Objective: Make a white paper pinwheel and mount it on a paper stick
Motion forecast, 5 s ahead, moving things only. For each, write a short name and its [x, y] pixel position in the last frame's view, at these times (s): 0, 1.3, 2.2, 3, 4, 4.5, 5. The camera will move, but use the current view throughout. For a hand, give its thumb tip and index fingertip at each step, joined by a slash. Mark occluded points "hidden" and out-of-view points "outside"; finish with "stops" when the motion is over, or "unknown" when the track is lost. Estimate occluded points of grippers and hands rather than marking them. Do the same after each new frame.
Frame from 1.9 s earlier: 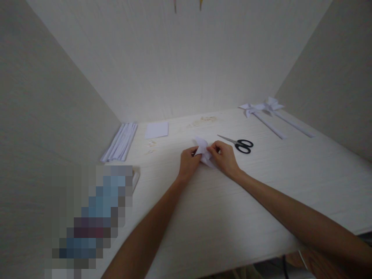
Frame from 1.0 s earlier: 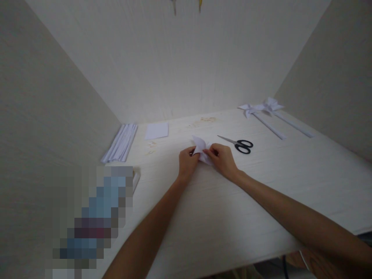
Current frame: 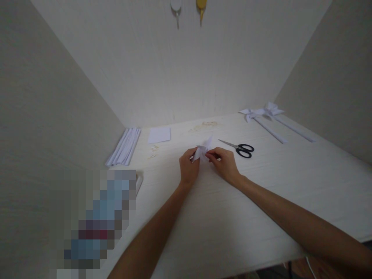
left hand: [200, 154]/[203, 149] [200, 153]/[205, 153] [201, 155]/[204, 155] [203, 156]/[204, 159] [202, 156]/[205, 159] [201, 157]/[203, 160] [201, 157]/[202, 162]

